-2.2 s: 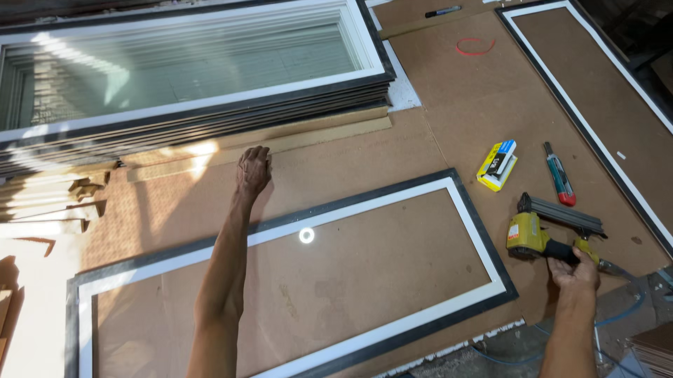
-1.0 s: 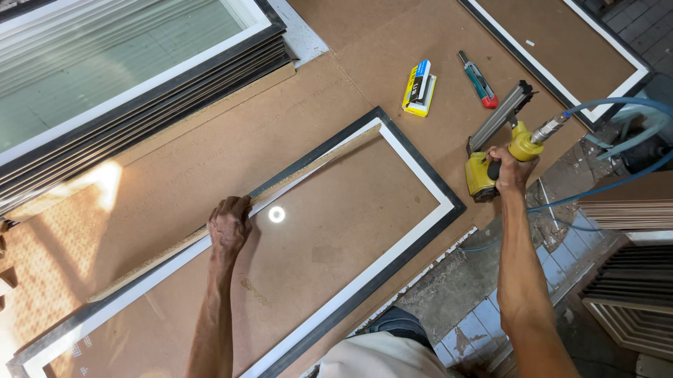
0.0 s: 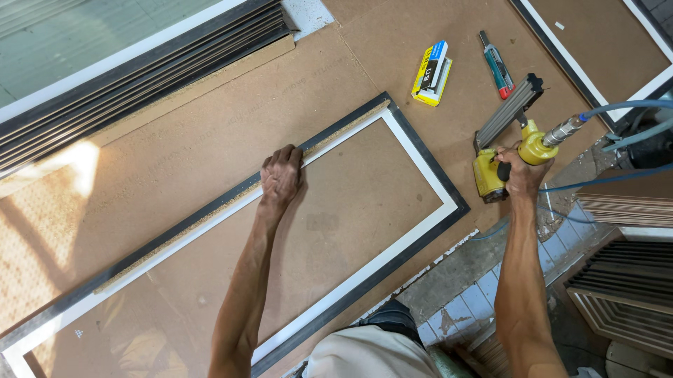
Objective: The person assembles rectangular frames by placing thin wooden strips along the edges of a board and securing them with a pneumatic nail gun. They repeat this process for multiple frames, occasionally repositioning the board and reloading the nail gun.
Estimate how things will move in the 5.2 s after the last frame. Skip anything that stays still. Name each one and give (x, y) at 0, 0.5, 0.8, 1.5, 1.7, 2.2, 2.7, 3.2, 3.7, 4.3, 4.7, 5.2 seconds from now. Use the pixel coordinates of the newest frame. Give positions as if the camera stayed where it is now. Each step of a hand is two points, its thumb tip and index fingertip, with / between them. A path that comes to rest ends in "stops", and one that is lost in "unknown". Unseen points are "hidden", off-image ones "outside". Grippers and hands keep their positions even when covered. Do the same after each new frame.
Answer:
yellow pneumatic nail gun: (509, 150) (506, 149) (480, 142) (407, 140) (406, 137) (405, 138) (405, 140) (406, 139) (407, 141) (389, 159) (349, 174) (355, 174)
long thin wooden strip: (247, 195) (247, 196) (247, 197) (247, 204) (246, 205) (245, 202) (255, 206) (255, 207) (257, 207) (255, 208) stops
left hand: (299, 159)/(299, 153) (302, 158)/(303, 157) (303, 159)/(304, 159) (305, 162)/(307, 157) (306, 161)/(307, 158) (307, 159)/(304, 161) (340, 143)/(342, 137) (341, 144)/(344, 139) (341, 144)/(345, 140) (327, 152)/(330, 145) (272, 184)/(274, 178) (276, 181)/(280, 177)
right hand: (506, 151)/(515, 148) (503, 149)/(513, 142) (481, 150)/(491, 143) (405, 142)/(411, 136) (408, 141)/(414, 138) (406, 142)/(412, 136) (405, 147)/(412, 141) (408, 148)/(414, 146) (410, 149)/(417, 148) (392, 170)/(400, 168) (351, 185)/(354, 178) (359, 185)/(364, 181)

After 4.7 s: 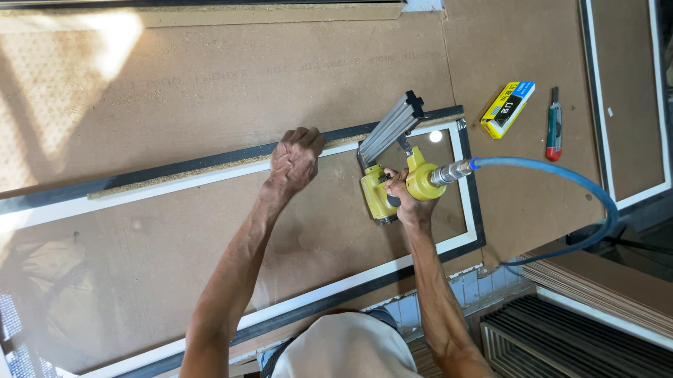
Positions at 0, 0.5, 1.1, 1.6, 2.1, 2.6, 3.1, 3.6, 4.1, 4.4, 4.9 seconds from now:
yellow pneumatic nail gun: (397, 171) (401, 174) (364, 187) (323, 191) (325, 196) (393, 243) (416, 253) (380, 234) (236, 224) (231, 224) (237, 229)
long thin wooden strip: (279, 158) (278, 160) (291, 150) (298, 151) (298, 152) (289, 171) (292, 175) (302, 156) stops
left hand: (313, 149)/(318, 144) (316, 147)/(321, 144) (289, 150)/(294, 146) (249, 165)/(256, 158) (250, 162)/(255, 158) (237, 186)/(244, 172) (242, 182)/(244, 175) (146, 202)/(150, 186) (170, 198)/(177, 179) (178, 197)/(183, 180) (181, 193)/(186, 178)
right hand: (394, 183)/(402, 177) (400, 186)/(409, 184) (363, 197)/(370, 192) (325, 201)/(332, 195) (326, 209)/(334, 205) (391, 268)/(404, 273) (415, 275)/(426, 282) (373, 254)/(385, 250) (234, 237)/(242, 234) (230, 237)/(238, 233) (239, 246)/(247, 241)

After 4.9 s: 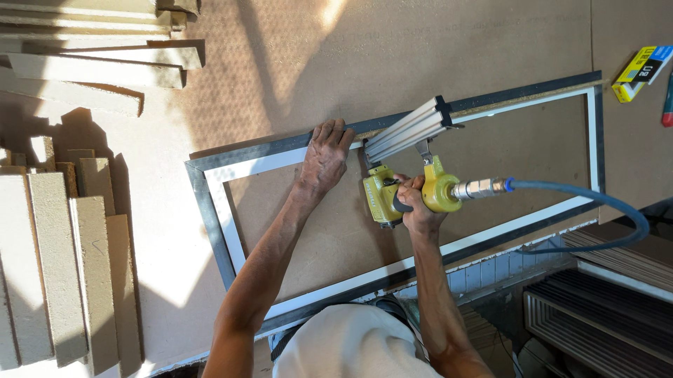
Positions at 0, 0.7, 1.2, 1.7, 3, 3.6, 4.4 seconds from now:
yellow pneumatic nail gun: (406, 175) (463, 223) (492, 205) (501, 252) (470, 282) (445, 304) (399, 285)
long thin wooden strip: (465, 112) (461, 114) (478, 132) (460, 129) stops
black and white glazed frame: (408, 196) (412, 193) (440, 203) (420, 209) stops
short wooden strip: hidden hidden hidden (136, 71) (231, 100) (259, 163) (266, 164)
left hand: (338, 144)/(347, 130) (416, 127)/(396, 116) (417, 132)/(382, 152) (186, 94)/(155, 53) (212, 113)/(217, 93) (255, 166)/(267, 156) (273, 165)/(282, 152)
right hand: (406, 190)/(417, 186) (457, 242)/(474, 236) (493, 222)/(503, 220) (496, 254)/(505, 258) (471, 294)/(488, 288) (443, 314)/(455, 315) (399, 302)/(410, 300)

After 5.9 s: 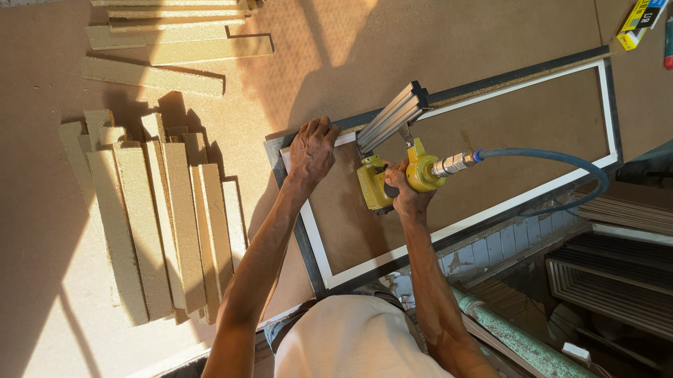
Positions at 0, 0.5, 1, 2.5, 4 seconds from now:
yellow pneumatic nail gun: (394, 161) (375, 169) (360, 169) (563, 143) (518, 118)
medium wooden strip: (234, 223) (234, 223) (234, 223) (234, 223) (264, 225)
left hand: (327, 141)/(332, 130) (320, 141)/(328, 130) (304, 153)/(307, 139) (337, 141)/(325, 129) (267, 225)/(250, 230)
right hand: (392, 170)/(402, 168) (373, 182)/(383, 178) (360, 181)/(368, 176) (567, 157)/(573, 158) (525, 126)/(532, 121)

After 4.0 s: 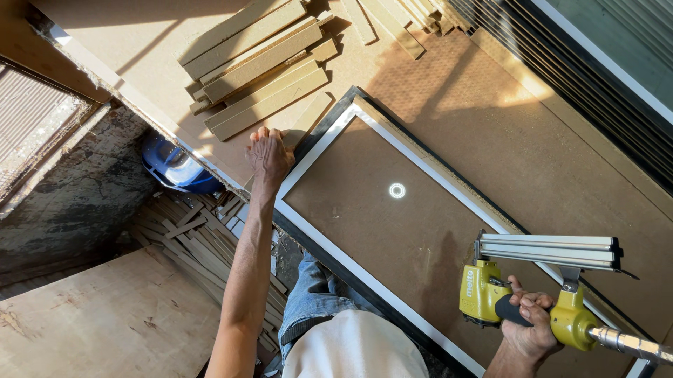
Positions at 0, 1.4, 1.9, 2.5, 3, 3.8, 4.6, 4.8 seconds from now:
yellow pneumatic nail gun: (528, 292) (461, 192) (391, 129) (389, 127) (387, 141) (387, 184) (556, 301) (581, 357)
medium wooden strip: (291, 140) (318, 152) (317, 152) (318, 153) (318, 152) (318, 153) (325, 149) (325, 149)
left hand: (291, 151)/(280, 139) (315, 156)/(318, 141) (318, 160)/(320, 142) (319, 161)/(321, 144) (325, 160)/(322, 142) (311, 180)/(307, 163) (498, 242)/(496, 249) (537, 277)/(531, 284)
right hand: (528, 305)/(537, 306) (462, 212)/(470, 205) (392, 145)/(398, 152) (394, 143)/(399, 147) (392, 160)/(398, 158) (390, 201)/(397, 193) (504, 310)/(518, 313) (522, 352)/(536, 359)

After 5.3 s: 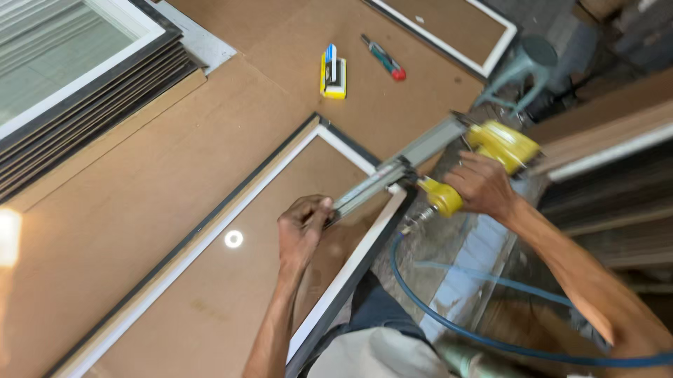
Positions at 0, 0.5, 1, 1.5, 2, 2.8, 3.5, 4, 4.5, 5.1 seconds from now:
yellow pneumatic nail gun: (463, 163) (514, 130) (507, 117) (483, 114) (453, 119) (437, 120) (439, 126) (436, 125) (437, 125) (433, 141)
yellow staple box: (333, 73) (327, 84) (323, 89) stops
gray strip of staples: hidden hidden hidden hidden hidden (318, 91) (315, 87) (316, 87) (321, 78) (394, 151)
left hand: (327, 201)/(329, 212) (337, 78)/(334, 67) (317, 75)/(326, 69) (316, 79)/(326, 68) (315, 81)/(323, 74) (307, 86)/(306, 72) (317, 95)/(314, 95) (316, 94)/(313, 97) (318, 80)/(315, 71) (393, 148)/(391, 142)
right hand: (441, 190)/(448, 181) (504, 156)/(508, 149) (499, 142)/(499, 133) (479, 140)/(477, 134) (454, 144)/(455, 141) (439, 147)/(436, 143) (443, 154)/(438, 149) (439, 153)/(433, 148) (441, 155)/(435, 149) (443, 171)/(432, 167)

